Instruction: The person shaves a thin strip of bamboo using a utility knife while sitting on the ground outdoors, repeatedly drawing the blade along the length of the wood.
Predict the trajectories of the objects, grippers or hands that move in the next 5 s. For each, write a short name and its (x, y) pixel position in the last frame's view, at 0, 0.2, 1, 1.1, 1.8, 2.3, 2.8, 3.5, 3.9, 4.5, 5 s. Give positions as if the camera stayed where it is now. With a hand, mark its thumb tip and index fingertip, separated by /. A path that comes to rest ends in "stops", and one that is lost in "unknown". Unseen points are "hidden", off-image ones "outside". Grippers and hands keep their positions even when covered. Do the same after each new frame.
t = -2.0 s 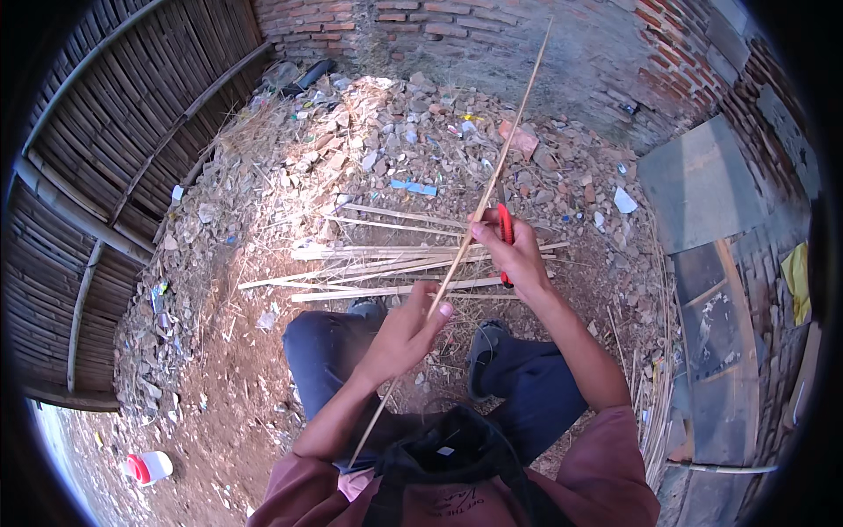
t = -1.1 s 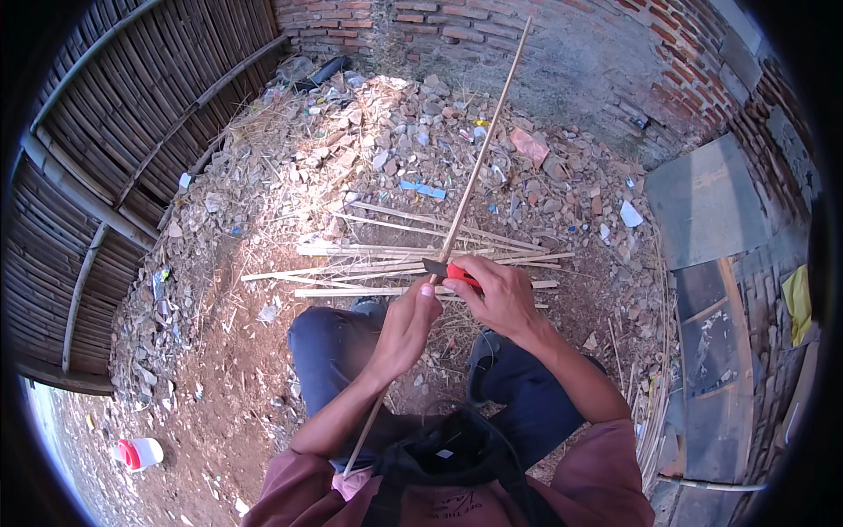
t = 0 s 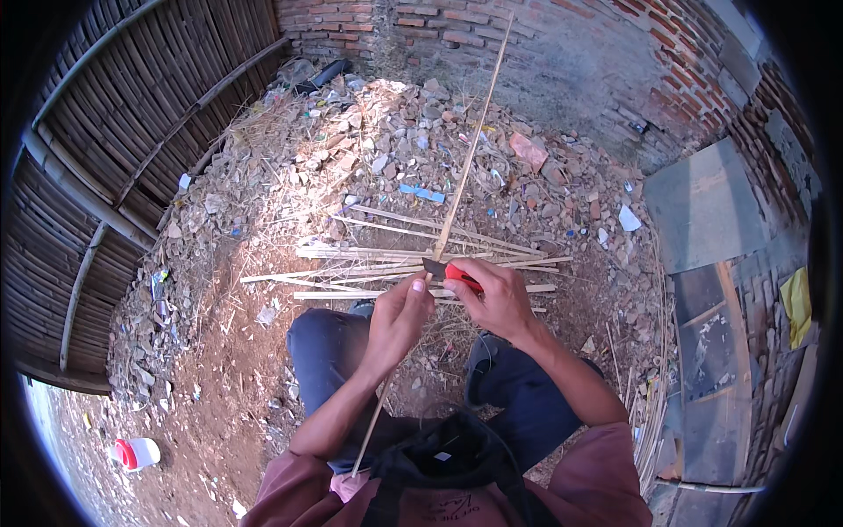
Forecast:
red utility knife: (460, 274) (460, 277) (450, 285) (450, 284) (454, 278) (453, 276) (453, 273) (484, 237) (461, 272) (451, 273) (456, 257)
left hand: (423, 282)/(437, 283) (425, 283)/(437, 284) (446, 298)/(437, 285) (447, 298)/(436, 285) (444, 288)/(441, 286) (447, 288)/(441, 296) (443, 284)/(430, 294) (447, 284)/(430, 305) (444, 294)/(437, 295) (439, 286)/(428, 291) (443, 279)/(434, 298)
right hand: (447, 285)/(452, 267) (447, 289)/(453, 270) (441, 295)/(443, 274) (441, 295)/(444, 272) (447, 288)/(447, 264) (448, 285)/(448, 263) (449, 279)/(447, 260) (472, 242)/(481, 222) (451, 284)/(456, 265) (444, 283)/(445, 264) (450, 266)/(456, 245)

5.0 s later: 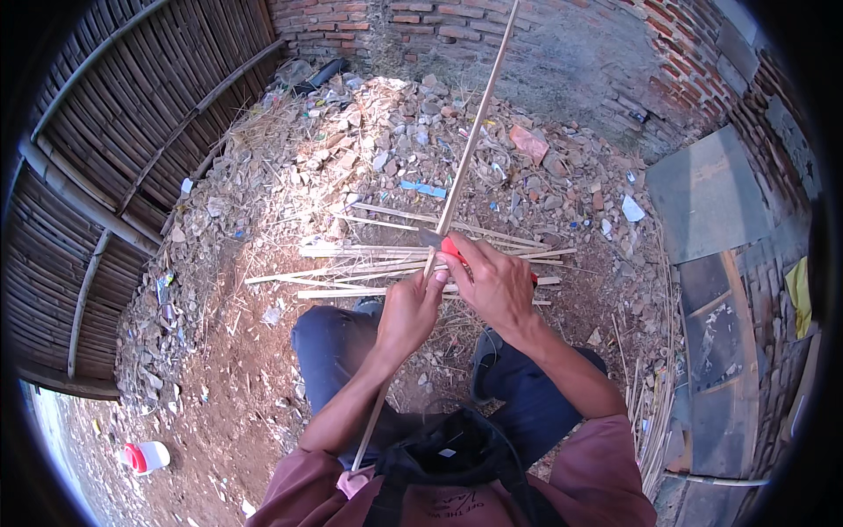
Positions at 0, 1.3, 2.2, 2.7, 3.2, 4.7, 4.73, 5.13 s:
red utility knife: (454, 250) (446, 264) (448, 267) (449, 260) (451, 257) (465, 253) (463, 253) (452, 270)
left hand: (443, 273)/(434, 293) (430, 279)/(421, 286) (433, 277)/(421, 289) (436, 272)/(422, 288) (420, 267)/(436, 275) (424, 268)/(443, 275) (424, 269)/(442, 275) (444, 282)/(447, 277)
right hand: (448, 259)/(454, 239) (435, 273)/(445, 261) (442, 273)/(449, 256) (443, 266)/(451, 255) (447, 266)/(450, 256) (456, 261)/(456, 246) (455, 262)/(456, 247) (443, 280)/(448, 267)

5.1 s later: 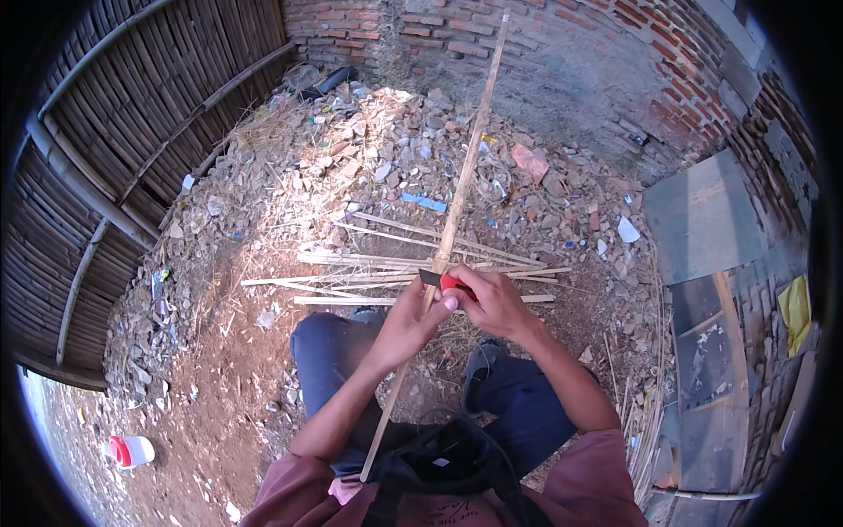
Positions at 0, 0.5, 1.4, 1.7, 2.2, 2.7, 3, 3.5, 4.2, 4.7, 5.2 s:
red utility knife: (456, 283) (452, 283) (452, 280) (451, 278) (454, 278) (452, 278) (452, 277) (454, 279) (460, 280) (489, 263) (465, 279)
right hand: (447, 293)/(452, 281) (444, 294)/(444, 284) (444, 283)/(444, 272) (445, 281)/(446, 266) (446, 286)/(446, 270) (447, 285)/(445, 267) (449, 283)/(447, 263) (450, 287)/(447, 268) (453, 291)/(449, 276) (475, 273)/(469, 264) (454, 291)/(456, 274)

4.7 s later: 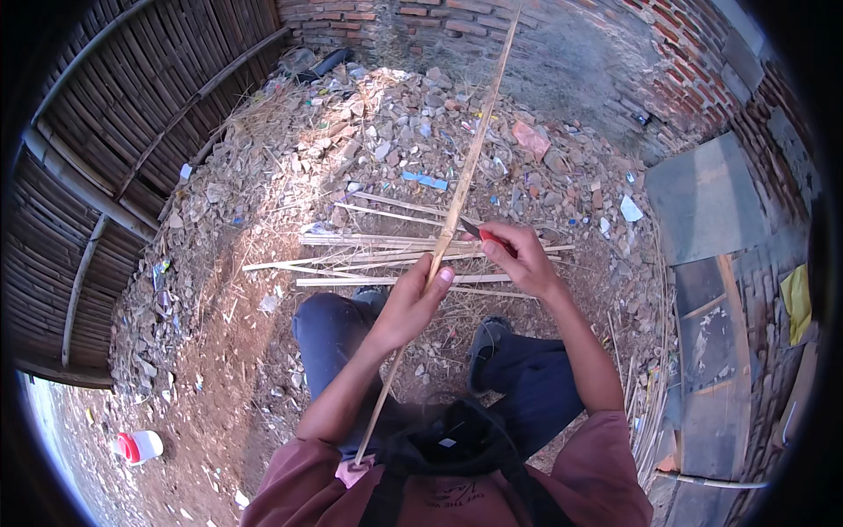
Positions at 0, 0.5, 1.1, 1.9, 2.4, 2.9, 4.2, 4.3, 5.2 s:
red utility knife: (493, 238) (469, 255) (471, 255) (461, 259) (460, 254) (474, 246) (455, 257) stops
left hand: (451, 268)/(448, 278) (448, 268)/(451, 267) (439, 265)/(446, 279) (443, 273)/(431, 259) (441, 266)/(426, 270) (437, 256)/(433, 278) (441, 263)/(435, 263) stops
right hand: (478, 248)/(472, 239) (457, 267)/(459, 250) (459, 266)/(462, 253) (453, 269)/(451, 255) (450, 260)/(449, 244) (463, 254)/(465, 244) (449, 262)/(449, 246) stops

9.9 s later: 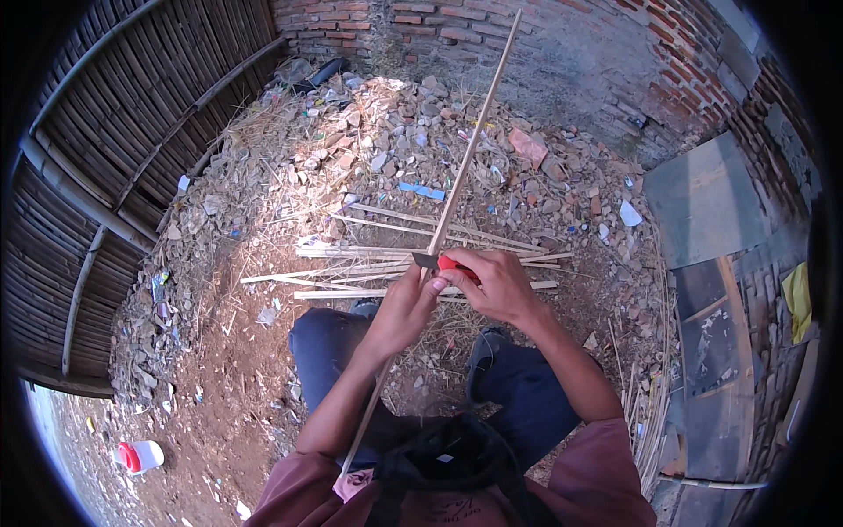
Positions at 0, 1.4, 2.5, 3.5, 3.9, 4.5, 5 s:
red utility knife: (453, 266) (493, 234) (460, 271) (449, 269) (453, 265) (450, 256) (557, 217)
left hand: (441, 278)/(439, 275) (421, 263)/(430, 285) (443, 282)/(434, 279) (443, 284)/(430, 277) (441, 279)/(430, 275) (442, 273)/(430, 273) (448, 296)/(436, 295)
right hand: (444, 275)/(445, 259) (478, 237)/(483, 225) (446, 284)/(451, 267) (441, 281)/(442, 256) (444, 273)/(445, 251) (442, 264)/(443, 243) (553, 223)/(547, 220)

